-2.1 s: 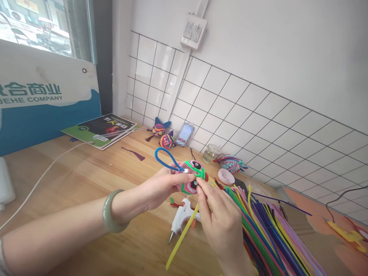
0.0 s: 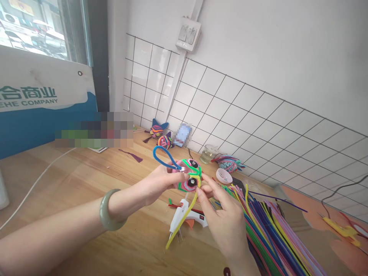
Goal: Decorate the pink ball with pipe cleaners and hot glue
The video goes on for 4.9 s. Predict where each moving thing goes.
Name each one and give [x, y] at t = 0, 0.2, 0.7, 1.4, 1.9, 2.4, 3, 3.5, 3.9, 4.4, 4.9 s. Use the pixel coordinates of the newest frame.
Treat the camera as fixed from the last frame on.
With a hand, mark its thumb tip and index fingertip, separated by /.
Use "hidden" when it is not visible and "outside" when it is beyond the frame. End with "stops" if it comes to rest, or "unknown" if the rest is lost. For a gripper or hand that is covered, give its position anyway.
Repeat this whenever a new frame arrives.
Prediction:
pink decorated ball with eyes and blue loop: [189, 175] [189, 174] [185, 167] [183, 165] [183, 166] [183, 166] [182, 166] [182, 167] [181, 166] [184, 172] [185, 178]
yellow pipe cleaner: [187, 213] [186, 215] [235, 229] [227, 231] [227, 231] [227, 231] [227, 231] [227, 231] [227, 231] hidden hidden
short pink pipe cleaner: hidden hidden hidden hidden hidden hidden hidden [200, 180] [201, 179] [194, 177] [192, 182]
left hand: [191, 176]/[194, 175] [192, 175]/[194, 170] [186, 164]/[191, 163] [185, 161]/[189, 160] [185, 163]/[191, 161] [185, 163]/[190, 161] [185, 164]/[190, 164] [184, 164]/[189, 163] [184, 163]/[188, 164] [189, 174]/[191, 168] [191, 180]/[191, 175]
right hand: [201, 191]/[199, 176] [200, 190]/[200, 176] [226, 189]/[219, 183] [224, 194]/[218, 188] [234, 192]/[230, 189] [221, 192]/[218, 193] [196, 184]/[197, 179] [197, 183]/[198, 178] [199, 179]/[200, 174] [206, 185]/[194, 179] [203, 189]/[190, 184]

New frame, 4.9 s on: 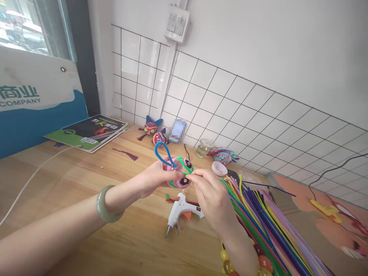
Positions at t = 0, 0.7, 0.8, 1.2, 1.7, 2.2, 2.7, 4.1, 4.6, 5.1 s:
short pink pipe cleaner: [186, 176] [192, 178] [191, 178] [190, 180] [191, 180] [191, 180] [192, 181] [193, 178] [191, 180] [194, 185]
left hand: [186, 174]/[186, 170] [186, 174]/[184, 163] [187, 175]/[184, 161] [189, 177]/[181, 156] [189, 176]/[182, 157] [189, 178]/[182, 159] [190, 178]/[180, 159] [188, 171]/[192, 168] [188, 179]/[185, 158] [189, 187]/[184, 155]
right hand: [197, 182]/[184, 178] [197, 183]/[192, 183] [197, 183]/[192, 183] [196, 185]/[190, 183] [196, 184]/[192, 182] [196, 184]/[194, 184] [195, 184]/[194, 183] [204, 188]/[192, 180] [202, 189]/[191, 184] [201, 189]/[197, 189]

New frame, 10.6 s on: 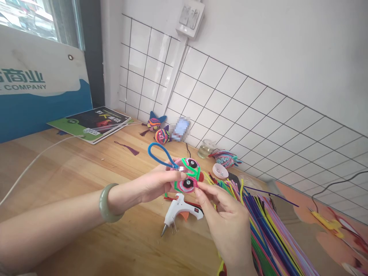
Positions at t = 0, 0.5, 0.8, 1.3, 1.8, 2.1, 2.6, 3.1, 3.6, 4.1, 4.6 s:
left hand: [189, 175]/[194, 169] [189, 175]/[193, 169] [188, 175]/[192, 169] [189, 175]/[194, 169] [188, 175]/[194, 170] [189, 176]/[192, 169] [189, 177]/[191, 170] [189, 170]/[194, 169] [192, 176]/[198, 175] [193, 181]/[194, 173] [192, 180]/[191, 172]
right hand: [198, 191]/[194, 184] [200, 189]/[196, 184] [200, 189]/[195, 185] [201, 189]/[195, 185] [201, 188]/[197, 184] [201, 188]/[197, 183] [201, 189]/[195, 183] [205, 188]/[200, 188] [206, 189]/[201, 189] [204, 190]/[199, 189] [202, 190]/[196, 190]

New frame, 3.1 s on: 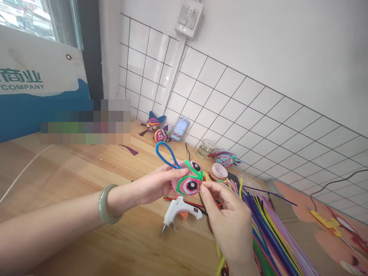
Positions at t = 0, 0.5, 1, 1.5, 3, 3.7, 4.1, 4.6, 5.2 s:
pink decorated ball with eyes and blue loop: [188, 178] [188, 179] [187, 180] [185, 179] [184, 175] stops
short pink pipe cleaner: [197, 181] [197, 182] [195, 184] [193, 185] [193, 184] [192, 180] [190, 177] [193, 175] [193, 177]
left hand: [188, 170]/[193, 169] [191, 176]/[197, 175] [192, 181]/[194, 173] [191, 179]/[190, 172] [190, 177]/[186, 163] [187, 173]/[186, 161] [186, 170]/[190, 165] [184, 168]/[191, 166] [187, 172]/[191, 165]
right hand: [204, 188]/[199, 188] [205, 188]/[200, 188] [203, 189]/[198, 189] [201, 190]/[195, 190] [198, 187]/[194, 188] [197, 188]/[193, 183] [196, 190]/[191, 186] [199, 189]/[195, 182] [200, 189]/[194, 184]

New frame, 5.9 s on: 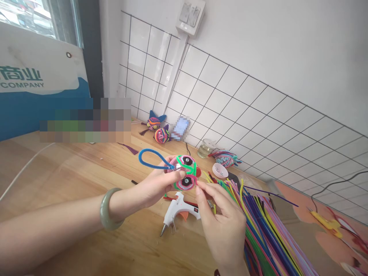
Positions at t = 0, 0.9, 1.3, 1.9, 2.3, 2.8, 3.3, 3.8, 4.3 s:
pink decorated ball with eyes and blue loop: [183, 172] [185, 173] [186, 172] [189, 168] [194, 170] [186, 170] [185, 172] [186, 175] [187, 176]
short pink pipe cleaner: [193, 177] [195, 180] [200, 177] [211, 175] [214, 173] [204, 175] [193, 181] stops
left hand: [186, 172]/[189, 161] [189, 173]/[187, 160] [187, 173]/[189, 161] [195, 189]/[189, 153] [181, 161]/[188, 159] [186, 165]/[185, 155] [186, 169]/[181, 159] [190, 175]/[185, 158] [190, 176]/[188, 165]
right hand: [200, 190]/[193, 184] [201, 185]/[196, 187] [209, 184]/[204, 188] [215, 180]/[205, 175] [218, 181]/[211, 173] [207, 187]/[204, 184] [196, 193]/[193, 192] [192, 194]/[188, 186] [192, 195]/[187, 183]

